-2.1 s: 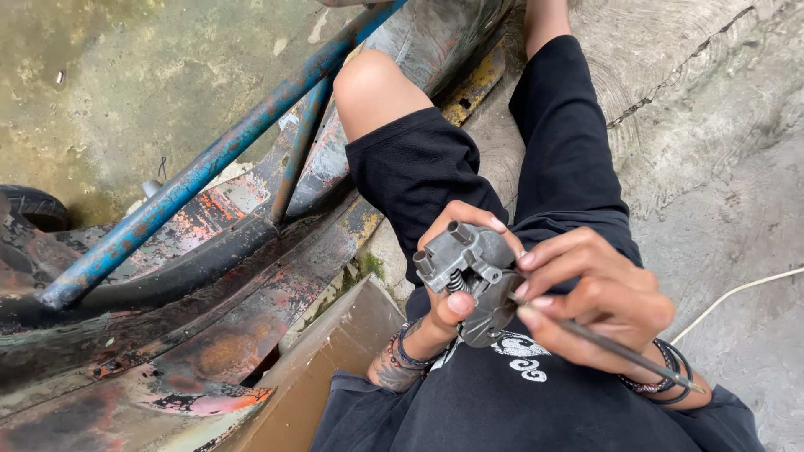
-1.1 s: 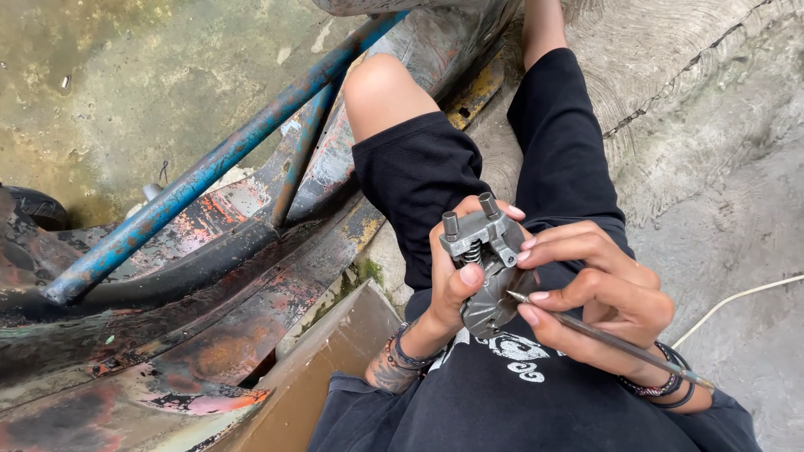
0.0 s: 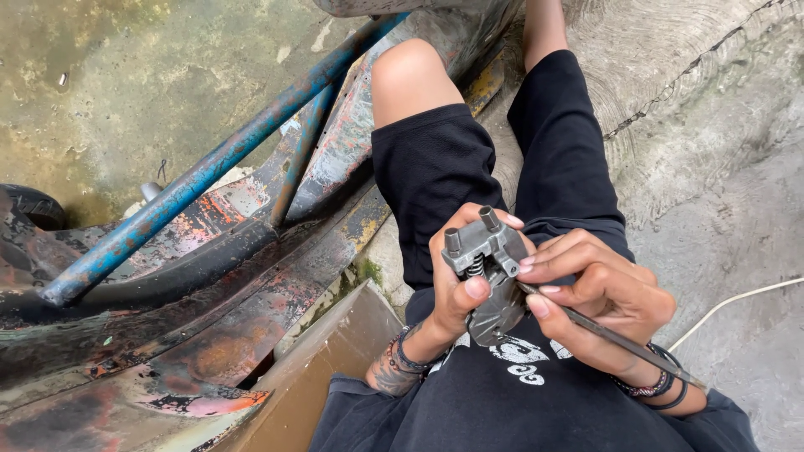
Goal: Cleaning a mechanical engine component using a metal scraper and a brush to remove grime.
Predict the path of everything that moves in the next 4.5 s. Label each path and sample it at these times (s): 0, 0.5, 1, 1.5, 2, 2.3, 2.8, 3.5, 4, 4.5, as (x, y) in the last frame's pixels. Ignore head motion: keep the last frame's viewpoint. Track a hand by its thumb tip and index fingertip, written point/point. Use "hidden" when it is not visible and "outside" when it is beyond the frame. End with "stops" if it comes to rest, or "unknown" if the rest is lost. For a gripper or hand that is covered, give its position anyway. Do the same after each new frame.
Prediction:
left hand: (484, 286)/(513, 224) (482, 284)/(506, 219) (484, 295)/(508, 228) (478, 292)/(511, 229) (480, 300)/(521, 237) (481, 286)/(527, 233) (488, 290)/(528, 234) (482, 287)/(529, 236) (481, 288)/(519, 232) (476, 286)/(517, 233)
right hand: (530, 303)/(573, 318) (526, 302)/(568, 315) (528, 311)/(567, 322) (524, 318)/(557, 323) (543, 302)/(575, 312) (542, 311)/(563, 303) (537, 314)/(560, 307) (537, 313)/(560, 308) (529, 315)/(559, 321) (524, 317)/(552, 323)

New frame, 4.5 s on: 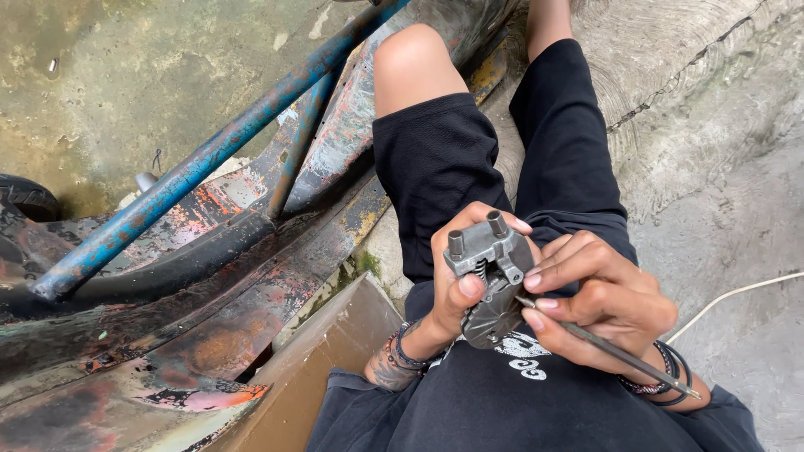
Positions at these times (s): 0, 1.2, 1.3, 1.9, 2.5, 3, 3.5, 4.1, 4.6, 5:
grey metal engine component with spring: (490, 279) (498, 287) (495, 283) (493, 279) (486, 271) (486, 273) (485, 272) (498, 259) (502, 257) (511, 245)
thin metal scraper rod: (609, 348) (617, 331) (631, 330) (617, 338) (608, 338) (606, 342) (606, 343) (620, 310) (646, 311) (638, 312)
left hand: (480, 284)/(522, 230) (486, 294)/(530, 236) (475, 280)/(530, 232) (480, 282)/(525, 226) (473, 274)/(517, 219) (474, 276)/(515, 222) (473, 275)/(513, 220) (477, 248)/(528, 213) (480, 242)/(537, 210) (487, 237)/(520, 186)
right hand: (528, 315)/(557, 322) (545, 296)/(579, 306) (552, 305)/(579, 308) (536, 306)/(564, 310) (526, 311)/(555, 316) (523, 313)/(556, 319) (519, 315)/(550, 321) (542, 276)/(569, 283) (584, 271)/(606, 259) (574, 277)/(594, 256)

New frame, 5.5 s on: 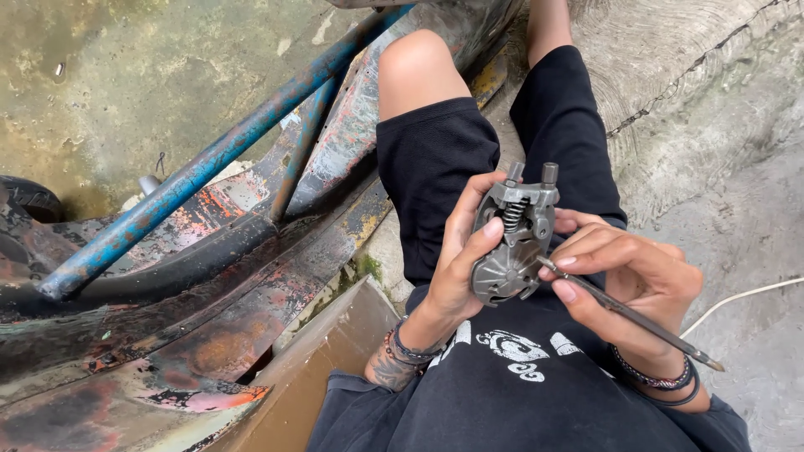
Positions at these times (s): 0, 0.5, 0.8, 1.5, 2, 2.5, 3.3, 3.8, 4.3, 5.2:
grey metal engine component with spring: (513, 240) (509, 241) (502, 242) (499, 245) (497, 241) (495, 245) (497, 249) (500, 244) (496, 240) (442, 203)
thin metal scraper rod: (629, 314) (622, 316) (604, 322) (600, 326) (602, 318) (603, 322) (617, 299) (629, 301) (627, 296) outside
left hand: (497, 224)/(513, 177) (486, 258)/(513, 183) (481, 259)/(501, 181) (481, 269)/(501, 189) (481, 265)/(498, 184) (481, 268)/(497, 187) (474, 264)/(505, 188) (471, 249)/(514, 188) (465, 245)/(511, 187) (417, 199)/(446, 154)
right hand: (555, 290)/(569, 273) (542, 295)/(556, 285) (526, 301)/(544, 297) (520, 301)/(550, 305) (523, 294)/(551, 301) (522, 297)/(550, 303) (547, 273)/(568, 275) (564, 274)/(587, 273) (563, 269)/(582, 268) outside

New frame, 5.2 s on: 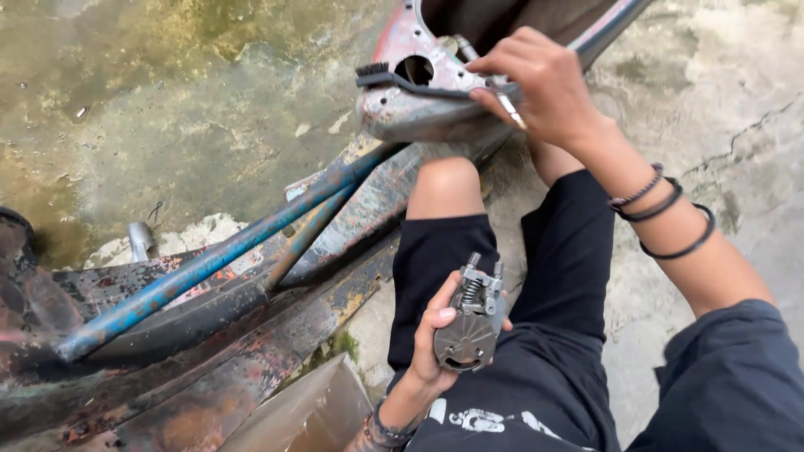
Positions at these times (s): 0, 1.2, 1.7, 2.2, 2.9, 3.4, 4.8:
grey metal engine component with spring: (470, 318) (474, 271) (472, 217) (465, 125) (454, 112) (480, 108) (495, 130)
thin metal scraper rod: (490, 83) (431, 50) stops
black-handled brush: (433, 89) (439, 116) (540, 182) (553, 100) (589, 54) (584, 79) (574, 99)
left hand: (449, 312)/(478, 270) (453, 264)/(476, 227) (454, 197)/(459, 171) (454, 99)/(460, 80) (435, 79)/(451, 61) (462, 80)/(477, 61) (480, 97)/(502, 93)
right hand: (476, 88)/(475, 71) (442, 125)/(445, 108) (513, 193)/(547, 184) (508, 147)/(549, 129) (562, 66)/(573, 61) (553, 117)/(553, 92) (589, 103)/(564, 104)

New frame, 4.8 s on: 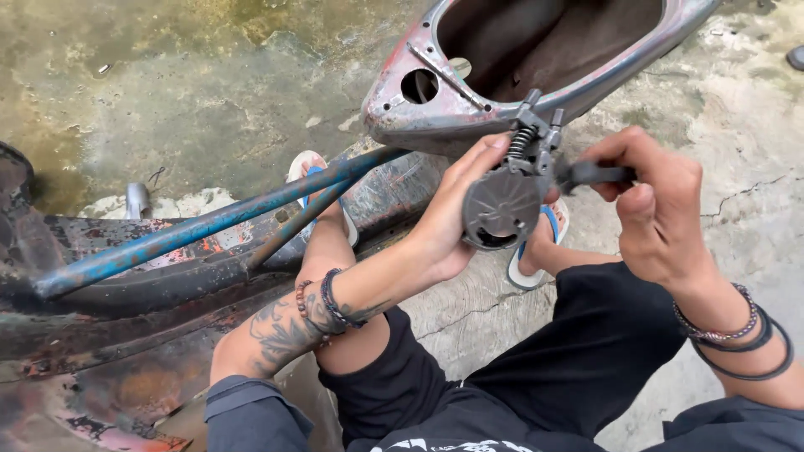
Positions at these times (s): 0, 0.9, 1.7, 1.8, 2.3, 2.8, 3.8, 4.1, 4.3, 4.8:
grey metal engine component with spring: (510, 180) (550, 166) (545, 192) (534, 204) (471, 235) (463, 244) (461, 243) (458, 247) (442, 242) (435, 252)
black-handled brush: (603, 175) (629, 202) (629, 233) (623, 242) (565, 222) (572, 204) (585, 211) (584, 218) (581, 224) (591, 204)
left hand: (501, 144)/(526, 140) (457, 283)/(449, 194) (338, 272)/(324, 251) (384, 284)/(359, 210) (452, 226)/(452, 181) (453, 240)/(454, 198) (444, 242)/(441, 200) (440, 248)/(434, 204) (422, 247)/(415, 201) (401, 254)/(406, 198)
right hand: (620, 187)/(588, 169) (566, 229)/(572, 166) (559, 258)/(573, 193) (548, 267)/(566, 203) (563, 253)/(552, 201) (482, 278)/(520, 242) (483, 288)/(519, 256) (480, 298)/(519, 263) (482, 297)/(518, 264) (503, 284)/(531, 247)

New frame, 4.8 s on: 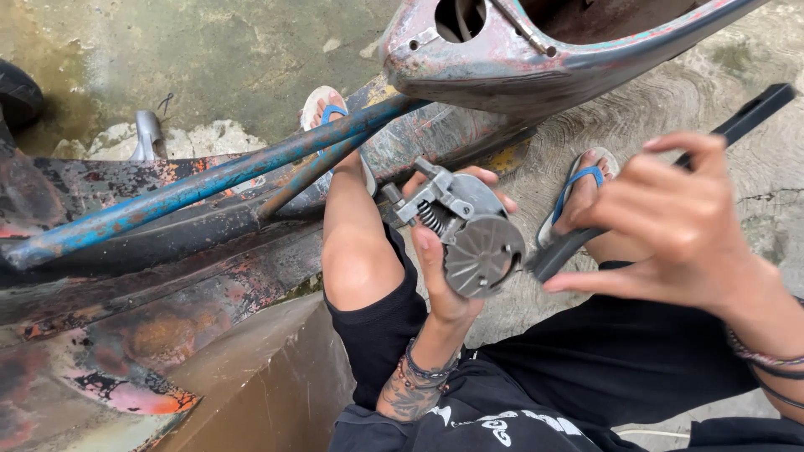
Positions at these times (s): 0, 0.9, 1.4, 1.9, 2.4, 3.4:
grey metal engine component with spring: (465, 232) (501, 261) (489, 243) (491, 222) (484, 222) (500, 250)
black-handled brush: (658, 182) (664, 192) (641, 193) (623, 198) (618, 197) (578, 223)
left hand: (428, 235)/(432, 168) (484, 272)/(491, 201) (459, 244)/(478, 181) (486, 256)/(470, 158) (512, 267)/(460, 164) (450, 258)/(472, 176)
right hand: (541, 270)/(577, 230) (553, 256)/(598, 229) (596, 215)/(606, 189) (589, 226)/(593, 197) (576, 243)/(587, 196) (550, 330)/(528, 172)

